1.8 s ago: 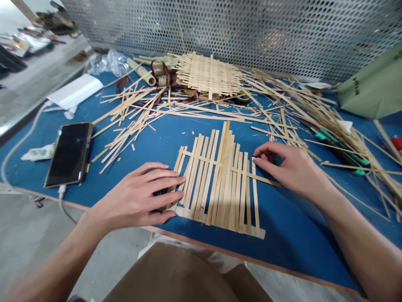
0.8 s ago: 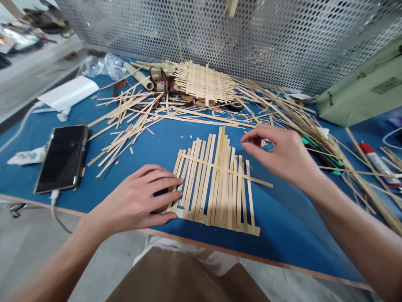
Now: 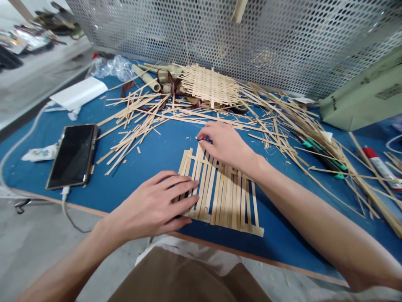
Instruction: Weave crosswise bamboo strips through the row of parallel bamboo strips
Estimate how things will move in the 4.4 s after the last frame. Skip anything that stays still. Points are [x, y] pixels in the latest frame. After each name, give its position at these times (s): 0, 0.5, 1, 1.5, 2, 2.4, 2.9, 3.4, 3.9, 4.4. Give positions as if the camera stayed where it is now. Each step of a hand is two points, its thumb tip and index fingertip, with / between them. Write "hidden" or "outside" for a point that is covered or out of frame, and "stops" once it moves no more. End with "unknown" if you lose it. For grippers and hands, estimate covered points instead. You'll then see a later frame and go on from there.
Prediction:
left hand: [194, 214]/[198, 202] [192, 212]/[196, 202] [195, 212]/[195, 201] [195, 213]/[198, 202] [192, 218]/[201, 205] [185, 196]/[195, 181] [191, 199]/[202, 168] [197, 201]/[211, 170] [227, 208]/[234, 169] [225, 223]/[251, 187]
right hand: [202, 140]/[198, 142] [201, 140]/[197, 145] [205, 138]/[200, 143] [205, 138]/[200, 143] [223, 125]/[216, 129] [274, 187]/[271, 183] [271, 184]/[269, 185] [270, 181]/[268, 182] stops

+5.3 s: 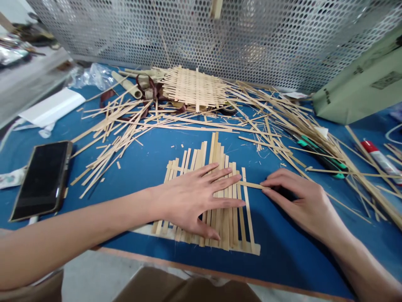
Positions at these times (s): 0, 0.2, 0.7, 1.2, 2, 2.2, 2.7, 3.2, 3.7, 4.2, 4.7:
thin bamboo cross strip: [220, 178] [220, 178] [212, 175] [207, 174] [203, 175] [202, 175] [205, 176] stops
left hand: [217, 237]/[246, 201] [218, 236]/[246, 201] [218, 236]/[245, 202] [220, 236]/[246, 203] [216, 236]/[244, 201] [217, 237]/[245, 202] [199, 222]/[208, 193] [225, 247]/[233, 253] [226, 248]/[233, 247] [221, 245]/[235, 237] [224, 240]/[233, 233]
right hand: [264, 188]/[260, 189] [264, 187]/[260, 188] [263, 185]/[255, 186] [258, 184]/[250, 184] [254, 184]/[246, 185] [252, 183]/[248, 183] [255, 183]/[250, 181] [256, 186]/[251, 184] [258, 187]/[252, 186] [236, 163]/[229, 160] [230, 155]/[221, 162]

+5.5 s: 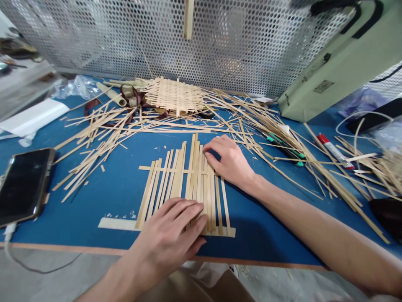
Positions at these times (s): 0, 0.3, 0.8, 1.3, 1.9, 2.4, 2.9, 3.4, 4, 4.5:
left hand: [203, 226]/[210, 219] [205, 227]/[214, 221] [198, 228]/[203, 217] [178, 217]/[185, 203] [173, 226]/[189, 209] [173, 224]/[188, 208] [178, 229]/[187, 208] [144, 215]/[151, 195] [148, 221]/[159, 194] [149, 223]/[159, 191]
right hand: [207, 151]/[199, 158] [207, 152]/[201, 160] [211, 151]/[207, 155] [206, 151]/[198, 152] [190, 142]/[187, 145] [190, 143]/[188, 148] [189, 143]/[186, 148] [190, 141]/[188, 144] [184, 146]/[179, 146] [174, 153]/[169, 157]

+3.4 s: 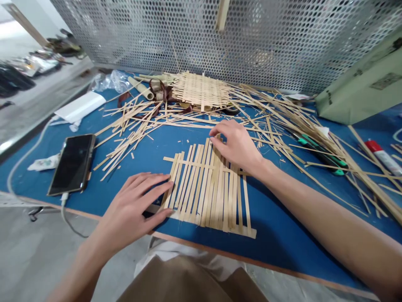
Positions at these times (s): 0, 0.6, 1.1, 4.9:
left hand: [168, 203]/[175, 185] [171, 209]/[183, 186] [172, 211]/[185, 182] [180, 156]/[184, 148]
right hand: [214, 137]/[212, 141] [207, 142]/[203, 142] [197, 147]/[192, 151] [316, 140]/[313, 140]

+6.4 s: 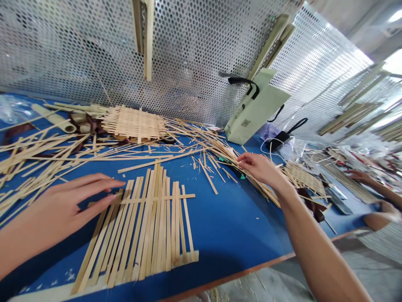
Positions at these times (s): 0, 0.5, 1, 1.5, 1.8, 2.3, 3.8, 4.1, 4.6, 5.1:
long flexible bamboo strip: [192, 153] [201, 147] [155, 173] [160, 174] [158, 182] [122, 156] [169, 152] [171, 147] [136, 163] [139, 161]
right hand: [238, 163]/[237, 166] [268, 150]/[268, 155] [185, 170]/[181, 173] [197, 163]/[196, 166] [182, 177]/[183, 183] [180, 154]/[178, 162] [174, 130]/[178, 115] [176, 132]/[174, 119] [171, 144]/[187, 152] [172, 150]/[172, 159]

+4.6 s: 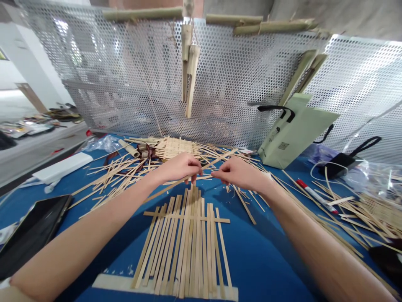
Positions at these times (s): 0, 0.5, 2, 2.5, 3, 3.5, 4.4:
long flexible bamboo strip: [179, 182] [180, 181] [228, 238] [240, 160] [194, 173] [215, 176] [202, 164]
left hand: [202, 173]/[202, 179] [197, 178]/[196, 184] [205, 232]/[203, 243] [215, 176]/[212, 186] [203, 171]/[199, 180] [213, 177]/[200, 189] [203, 169]/[200, 179]
right hand: [207, 168]/[221, 175] [207, 173]/[206, 181] [223, 204]/[228, 204] [218, 167]/[221, 176] [210, 170]/[211, 179] [214, 174]/[222, 183] [218, 161]/[220, 168]

